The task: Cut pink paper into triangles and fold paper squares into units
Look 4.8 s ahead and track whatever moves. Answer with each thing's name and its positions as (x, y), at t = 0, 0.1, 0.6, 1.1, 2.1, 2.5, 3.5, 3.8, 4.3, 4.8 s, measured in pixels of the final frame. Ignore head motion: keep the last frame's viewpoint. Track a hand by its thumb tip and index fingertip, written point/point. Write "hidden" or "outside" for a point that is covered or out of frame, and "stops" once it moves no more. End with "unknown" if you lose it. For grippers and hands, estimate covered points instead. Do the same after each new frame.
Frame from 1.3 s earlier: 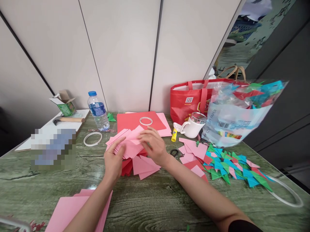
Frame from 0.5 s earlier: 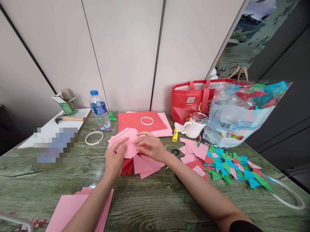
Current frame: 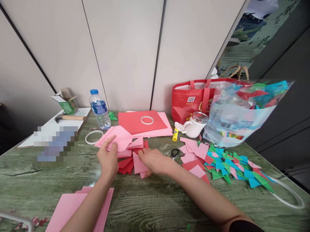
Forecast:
stack of pink and red folded papers: (115, 139) (115, 139) (115, 138) (132, 143) (115, 138) (118, 139) (112, 137) (113, 138) (114, 138) (131, 143)
pink paper triangle: (139, 164) (139, 164) (147, 151) (138, 143) hidden hidden hidden hidden hidden hidden
pink paper triangle: hidden hidden (147, 167) (147, 167) (144, 163) (146, 140) hidden hidden hidden hidden
left hand: (116, 143)/(115, 135) (116, 143)/(115, 135) (115, 143)/(114, 135) (130, 144)/(130, 135) (117, 142)/(115, 135) (121, 143)/(119, 134) (113, 140)/(110, 133) (113, 142)/(111, 134) (114, 143)/(113, 135) (130, 145)/(130, 136)
right hand: (147, 177)/(141, 159) (147, 175)/(141, 159) (156, 147)/(153, 147) (141, 141)/(143, 136) (150, 170)/(147, 163) (153, 142)/(155, 145) (151, 145)/(141, 138) (146, 145)/(138, 142) (148, 138)/(141, 137) (143, 143)/(141, 140)

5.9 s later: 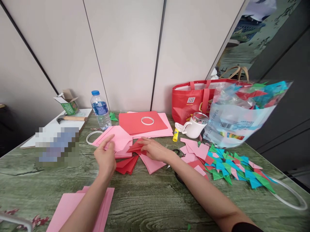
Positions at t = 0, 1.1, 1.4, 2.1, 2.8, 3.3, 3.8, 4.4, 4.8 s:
stack of pink and red folded papers: (114, 139) (131, 143) (133, 144) (118, 138) (134, 145) (124, 141) (115, 138) (127, 142) (115, 138)
red paper triangle: (136, 148) (136, 146) (136, 146) (124, 138) hidden hidden hidden hidden hidden
pink paper triangle: (153, 165) (153, 165) (153, 165) (149, 162) (139, 146) (130, 141) (122, 137) hidden hidden
red paper triangle: hidden hidden hidden (140, 149) (140, 149) (140, 149) (147, 135) (131, 141) (120, 137)
left hand: (113, 141)/(112, 134) (128, 141)/(132, 137) (132, 145)/(132, 135) (118, 142)/(116, 134) (132, 144)/(130, 133) unknown
right hand: (147, 151)/(141, 156) (144, 144)/(137, 146) (142, 145)/(136, 141) (155, 168)/(147, 155) (140, 144)/(144, 129) (146, 143)/(147, 141) (147, 135)/(147, 135) (136, 155)/(135, 152) (162, 171)/(151, 158)

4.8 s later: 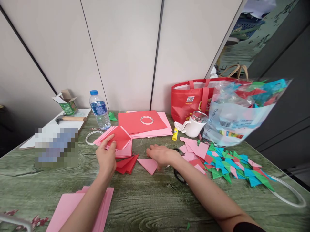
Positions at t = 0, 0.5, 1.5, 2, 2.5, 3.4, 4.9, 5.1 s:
stack of pink and red folded papers: (114, 138) (116, 139) (127, 142) (120, 140) (112, 137) (103, 136) (91, 136) (88, 137)
pink paper triangle: (149, 165) (147, 162) (130, 143) hidden hidden hidden hidden hidden
red paper triangle: (124, 163) (124, 163) (124, 163) (124, 163) (136, 136) (110, 135) hidden hidden
red paper triangle: (130, 166) (130, 166) (130, 166) (130, 166) (130, 166) (124, 166) (96, 134) (94, 134)
right hand: (161, 170)/(150, 158) (156, 163)/(151, 159) (141, 139)/(141, 132) (135, 160)/(126, 165) (143, 139)/(139, 140) (136, 166)/(129, 167) (133, 145)/(126, 146) (128, 148)/(119, 148)

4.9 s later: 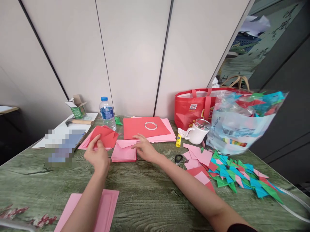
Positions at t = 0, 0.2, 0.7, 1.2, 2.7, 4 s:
stack of pink and red folded papers: (100, 138) (98, 139) (131, 145) (136, 148) (146, 163) (146, 159)
pink paper triangle: (126, 143) (123, 144) (141, 140) (141, 148) hidden hidden
left hand: (100, 140)/(99, 135) (97, 141)/(96, 135) (130, 145)/(129, 135) (134, 144)/(127, 137) (149, 159)/(142, 165) (150, 160)/(147, 140)
right hand: (139, 149)/(132, 149) (133, 152)/(124, 151) (144, 142)/(144, 139) (142, 148)/(146, 139) (148, 147)/(143, 148) (150, 148)/(147, 147)

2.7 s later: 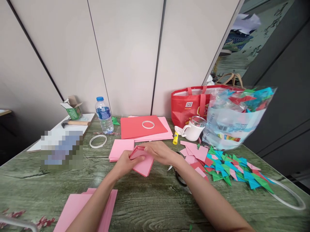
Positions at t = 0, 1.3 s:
left hand: (146, 157)/(139, 163) (146, 158)/(143, 139)

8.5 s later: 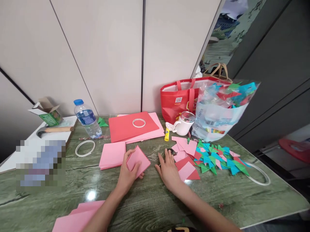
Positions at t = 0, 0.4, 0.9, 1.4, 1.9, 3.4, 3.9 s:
black-handled scissors: (170, 155) (161, 153) stops
right hand: (157, 164)/(158, 154) (146, 151)/(143, 147) (145, 154)/(143, 149) (144, 157)/(143, 151) (144, 155)/(142, 149) (144, 156)/(146, 166) (145, 156)/(142, 165)

